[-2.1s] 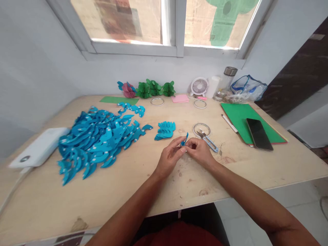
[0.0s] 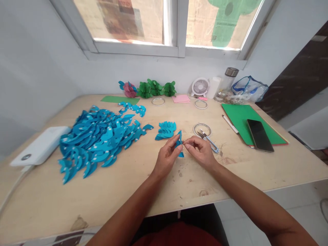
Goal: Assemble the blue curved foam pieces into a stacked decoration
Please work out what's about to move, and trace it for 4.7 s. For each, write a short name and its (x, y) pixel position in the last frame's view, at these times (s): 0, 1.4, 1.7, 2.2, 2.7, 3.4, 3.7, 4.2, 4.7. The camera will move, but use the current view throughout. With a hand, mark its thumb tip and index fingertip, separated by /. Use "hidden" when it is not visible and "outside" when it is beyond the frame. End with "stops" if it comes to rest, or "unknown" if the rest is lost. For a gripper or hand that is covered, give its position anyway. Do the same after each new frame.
blue curved foam piece: (180, 145) (180, 149) (180, 151) (179, 155) (178, 157) (178, 160) stops
left hand: (182, 146)/(181, 135) (181, 147)/(185, 140) (182, 148)/(184, 142) (182, 147)/(176, 136) (182, 147)/(181, 149) (182, 150)/(180, 152) stops

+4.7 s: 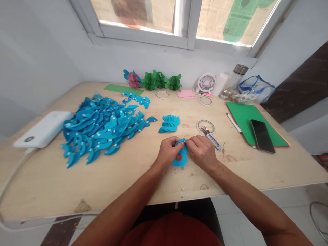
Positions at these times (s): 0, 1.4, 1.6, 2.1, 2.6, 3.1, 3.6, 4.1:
right hand: (188, 143)/(189, 149) (189, 143)/(189, 147) (188, 144)/(188, 147) (187, 143)/(188, 145) (191, 142)/(189, 144) (209, 127)/(207, 125) (206, 127)/(205, 129) (208, 127)/(207, 129)

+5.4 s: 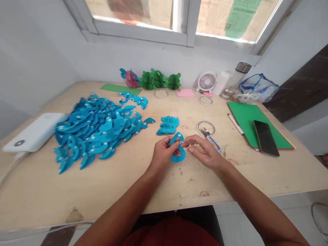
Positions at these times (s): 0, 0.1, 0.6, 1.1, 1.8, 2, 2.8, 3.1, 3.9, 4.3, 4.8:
blue curved foam piece: (178, 148) (178, 147) (184, 135) (181, 137) (180, 136) (180, 137) (181, 137) (183, 137) (186, 138) (183, 139) (181, 140)
left hand: (183, 142)/(181, 141) (182, 142)/(180, 141) (185, 143)/(184, 139) (188, 147)/(186, 147) (185, 144)/(183, 146) (185, 144)/(183, 146) (183, 145)/(184, 146) (184, 146)/(185, 146) (185, 145)/(185, 149) (185, 143)/(183, 151) (183, 144)/(181, 151)
right hand: (190, 149)/(184, 145) (189, 152)/(181, 146) (191, 146)/(187, 142) (192, 146)/(189, 144) (190, 146)/(188, 147) (189, 147)/(187, 147) (190, 145)/(187, 147) (190, 146)/(187, 147) (189, 147)/(188, 149) (188, 149)/(187, 151) (187, 151)/(185, 153)

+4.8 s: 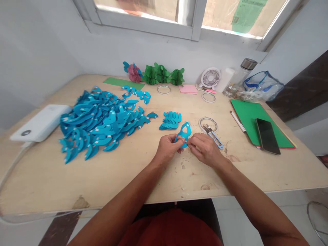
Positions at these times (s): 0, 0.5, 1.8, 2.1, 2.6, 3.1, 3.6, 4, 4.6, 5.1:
blue curved foam piece: (184, 135) (185, 135) (187, 138) (188, 142) (189, 145) (190, 142) (195, 136) (195, 137) hidden hidden
left hand: (186, 139)/(184, 145) (188, 137)/(186, 144) (186, 137)/(184, 140) (189, 139)/(187, 144) (189, 139)/(188, 147) (195, 146)/(191, 150) (193, 142)/(192, 150) (192, 142)/(191, 146) (94, 119)/(92, 115) (175, 131)/(175, 129)
right hand: (190, 146)/(188, 148) (197, 136)/(195, 127) (196, 140)/(190, 131) (194, 142)/(185, 135) (197, 138)/(187, 133) (196, 137)/(190, 131) (201, 132)/(200, 124) (200, 133)/(200, 123) (201, 132)/(200, 121) (200, 133)/(198, 122)

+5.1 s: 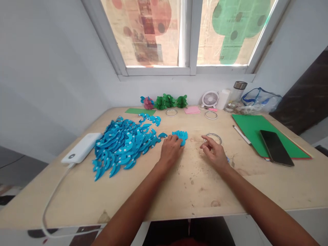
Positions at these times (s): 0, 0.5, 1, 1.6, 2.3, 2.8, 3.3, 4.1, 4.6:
blue curved foam piece: hidden (191, 141) (200, 151) (196, 152) (197, 150) (197, 158) (196, 158) (197, 153) (198, 153)
left hand: (182, 147)/(182, 146) (188, 149)/(189, 146) (200, 148)/(198, 145) (197, 145)/(197, 147) (195, 148)/(198, 150) (196, 149)/(198, 151) stops
right hand: (204, 147)/(201, 137) (204, 146)/(202, 136) (204, 146)/(206, 132) (201, 147)/(200, 137) (200, 150)/(199, 151) stops

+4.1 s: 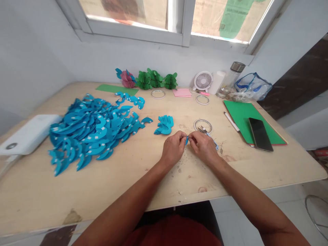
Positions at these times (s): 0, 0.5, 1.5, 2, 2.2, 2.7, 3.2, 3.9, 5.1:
blue curved foam piece: (187, 141) (187, 141) (186, 142) (187, 144) (191, 140) (188, 139) (188, 139) (188, 140) (190, 136)
left hand: (185, 138)/(187, 140) (185, 138)/(188, 141) (184, 138)/(186, 139) (190, 139)/(190, 138) (191, 141)/(192, 144) (189, 138)/(188, 141) stops
right hand: (191, 139)/(189, 141) (191, 139)/(189, 141) (193, 137)/(191, 133) (192, 136)/(192, 138) (196, 132)/(197, 135) (207, 130)/(205, 129) (206, 130)/(204, 131) (207, 130)/(205, 130) (194, 135)/(193, 136)

